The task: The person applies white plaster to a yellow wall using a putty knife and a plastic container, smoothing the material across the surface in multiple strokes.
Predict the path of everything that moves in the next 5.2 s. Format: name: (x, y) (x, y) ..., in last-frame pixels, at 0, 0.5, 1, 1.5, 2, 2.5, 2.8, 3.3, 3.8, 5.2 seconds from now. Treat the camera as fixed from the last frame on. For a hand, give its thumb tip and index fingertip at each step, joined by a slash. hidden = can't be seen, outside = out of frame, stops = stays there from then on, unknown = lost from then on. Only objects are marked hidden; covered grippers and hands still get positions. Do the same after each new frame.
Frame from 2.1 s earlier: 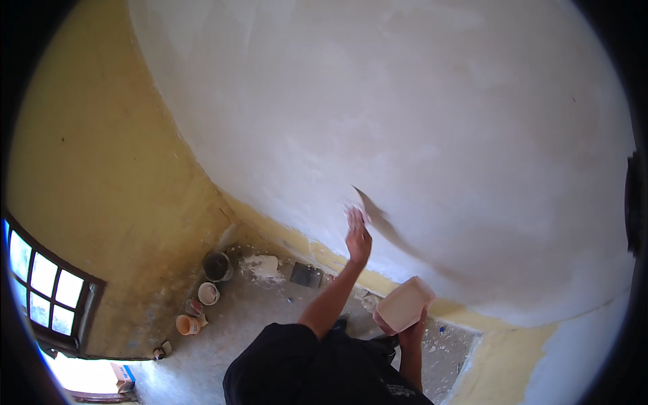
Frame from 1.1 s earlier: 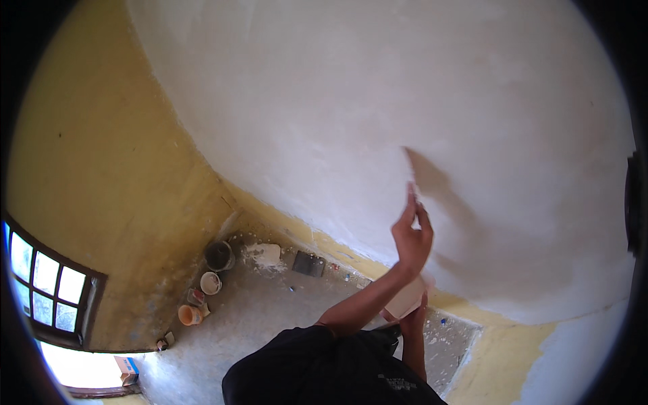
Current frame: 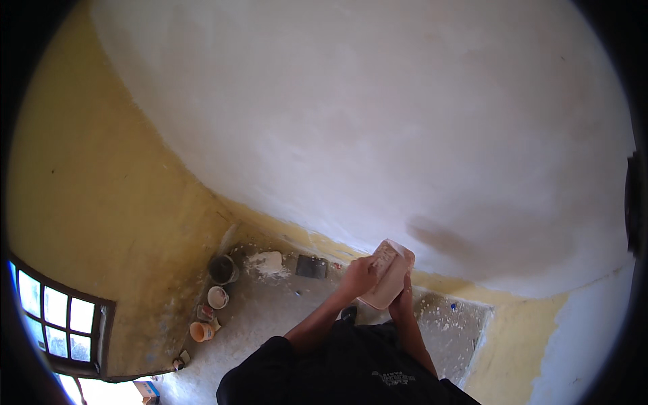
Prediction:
red plaster-stained putty knife: (386, 263) (376, 261) (366, 259) (349, 180) (361, 212) (332, 170) (428, 160) (411, 143) (333, 177) (331, 196)
pink plastic plaster container: (386, 275) (378, 275) (384, 271) (384, 275) (407, 281) (431, 283) (439, 286) (445, 289) (446, 289) (460, 294)
left hand: (378, 267)/(377, 264) (369, 270)/(368, 265) (353, 266)/(360, 256) (354, 205)/(345, 183) (365, 232)/(363, 221) (343, 180)/(339, 167) (441, 188)/(431, 166) (421, 170)/(416, 146) (338, 185)/(341, 182) (337, 203)/(338, 201)
right hand: (409, 273)/(396, 263) (397, 272)/(383, 264) (406, 274)/(396, 264) (408, 278)/(399, 267) (430, 285)/(420, 273) (455, 284)/(443, 273) (465, 285)/(453, 273) (470, 286)/(456, 277) (470, 289)/(456, 278) (483, 294)/(470, 285)

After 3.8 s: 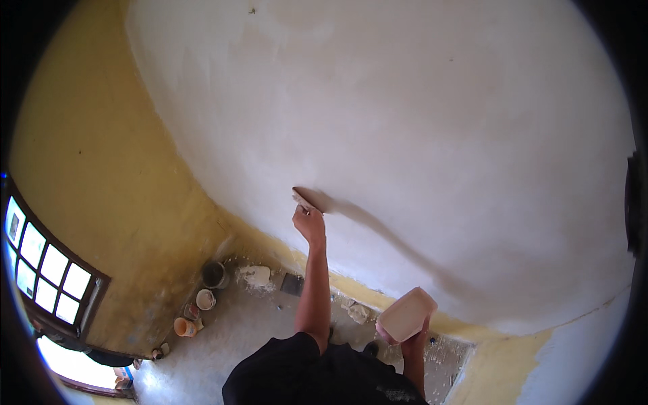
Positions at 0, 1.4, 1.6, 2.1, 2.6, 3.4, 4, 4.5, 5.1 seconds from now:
red plaster-stained putty knife: (307, 200) (308, 218) (346, 204) (328, 235) (344, 275) (401, 225) (378, 285) (343, 223) (407, 262)
pink plastic plaster container: (406, 315) (424, 324) (426, 326) (430, 328) (429, 330) (423, 324) (425, 325) (424, 324) (414, 319)
left hand: (310, 207)/(313, 206) (312, 224)/(314, 223) (356, 220)/(350, 207) (340, 247)/(330, 240) (347, 279)/(348, 278) (395, 247)/(393, 237) (381, 288)/(381, 279) (346, 226)/(349, 223) (398, 274)/(402, 264)
right hand: (430, 317)/(419, 306) (448, 326)/(436, 316) (449, 327)/(438, 317) (454, 328)/(443, 320) (453, 330)/(443, 322) (446, 322)/(435, 314) (449, 322)/(438, 314) (446, 320)/(434, 313) (440, 315)/(428, 308)

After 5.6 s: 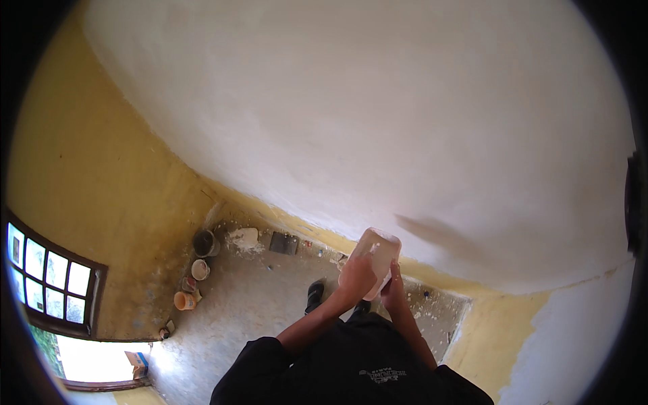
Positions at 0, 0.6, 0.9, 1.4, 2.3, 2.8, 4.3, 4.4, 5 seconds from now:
red plaster-stained putty knife: (374, 255) (357, 253) (357, 247) (363, 157) (395, 140) (332, 179) (341, 190) (353, 185) (326, 208)
pink plastic plaster container: (373, 262) (376, 262) (381, 262) (392, 271) (403, 282) (406, 284) (412, 290) stops
left hand: (372, 267)/(369, 258) (349, 256)/(353, 250) (347, 260)/(353, 250) (372, 178)/(361, 157) (407, 174)/(396, 151) (348, 199)/(337, 185) (355, 210)/(347, 198) (370, 206)/(361, 192) (333, 213)/(335, 211)
right hand: (394, 261)/(384, 255) (400, 261)/(387, 253) (405, 260)/(394, 251) (415, 270)/(405, 260) (426, 279)/(414, 269) (431, 287)/(420, 275) (436, 293)/(426, 281) stops

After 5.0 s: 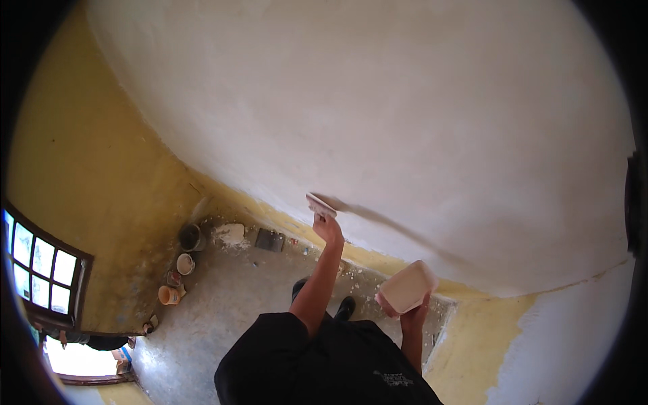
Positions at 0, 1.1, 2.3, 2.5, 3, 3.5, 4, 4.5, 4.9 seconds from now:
red plaster-stained putty knife: (321, 206) (313, 200) (369, 207) (346, 221) (379, 232) (348, 203) (359, 224) (316, 173) (326, 225)
left hand: (328, 211)/(330, 209) (324, 210)/(312, 201) (370, 229)/(365, 218) (353, 234)/(350, 228) (377, 247)/(371, 233) (360, 214)/(354, 208) (357, 238)/(355, 227) (330, 194)/(320, 181) (330, 232)/(330, 228)

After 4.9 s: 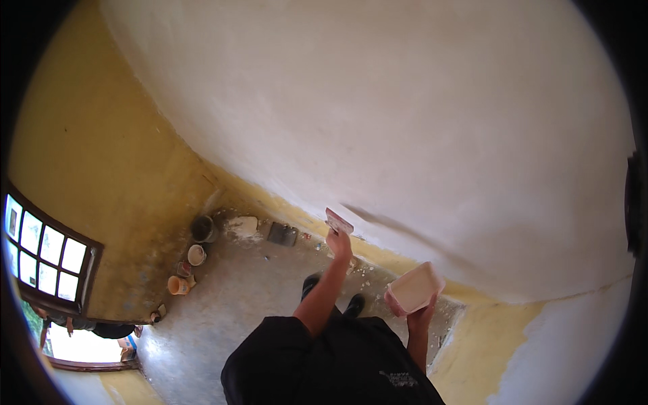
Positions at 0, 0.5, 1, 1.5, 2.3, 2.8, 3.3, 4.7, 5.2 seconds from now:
red plaster-stained putty knife: (338, 222) (342, 159) (402, 261) (389, 262) (377, 254) (329, 210) (366, 198) (347, 216) (349, 204)
pink plastic plaster container: (414, 290) (411, 289) (399, 274) (393, 271) (381, 265) (396, 267) (399, 275) (405, 279) (405, 280)
left hand: (342, 229)/(342, 225) (352, 170)/(356, 165) (392, 258)/(392, 257) (384, 268)/(383, 264) (367, 252)/(367, 247) (322, 221)/(326, 216) (369, 219)/(363, 201) (343, 227)/(344, 218) (362, 216)/(350, 207)
right hand: (438, 294)/(428, 283) (435, 292)/(425, 280) (419, 277)/(412, 266) unknown

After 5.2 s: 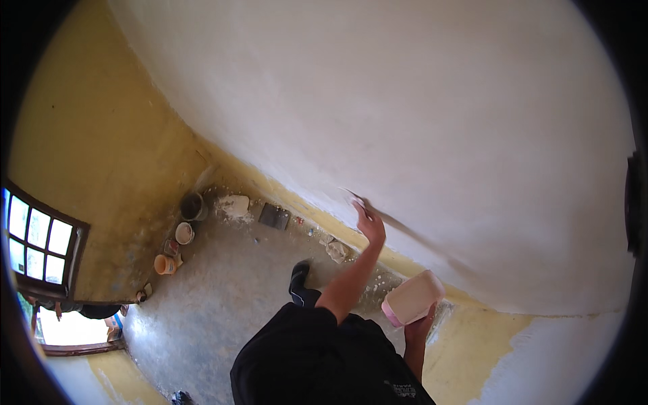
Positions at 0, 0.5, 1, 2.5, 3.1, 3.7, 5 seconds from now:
red plaster-stained putty knife: (352, 198) (317, 207) (353, 168) (330, 210) (439, 189) (339, 209) (381, 229)
left hand: (366, 213)/(354, 202) (316, 211)/(317, 209) (360, 183)/(365, 179) (331, 220)/(330, 217) (452, 225)/(450, 212) (350, 220)/(350, 218) (377, 242)/(376, 237)

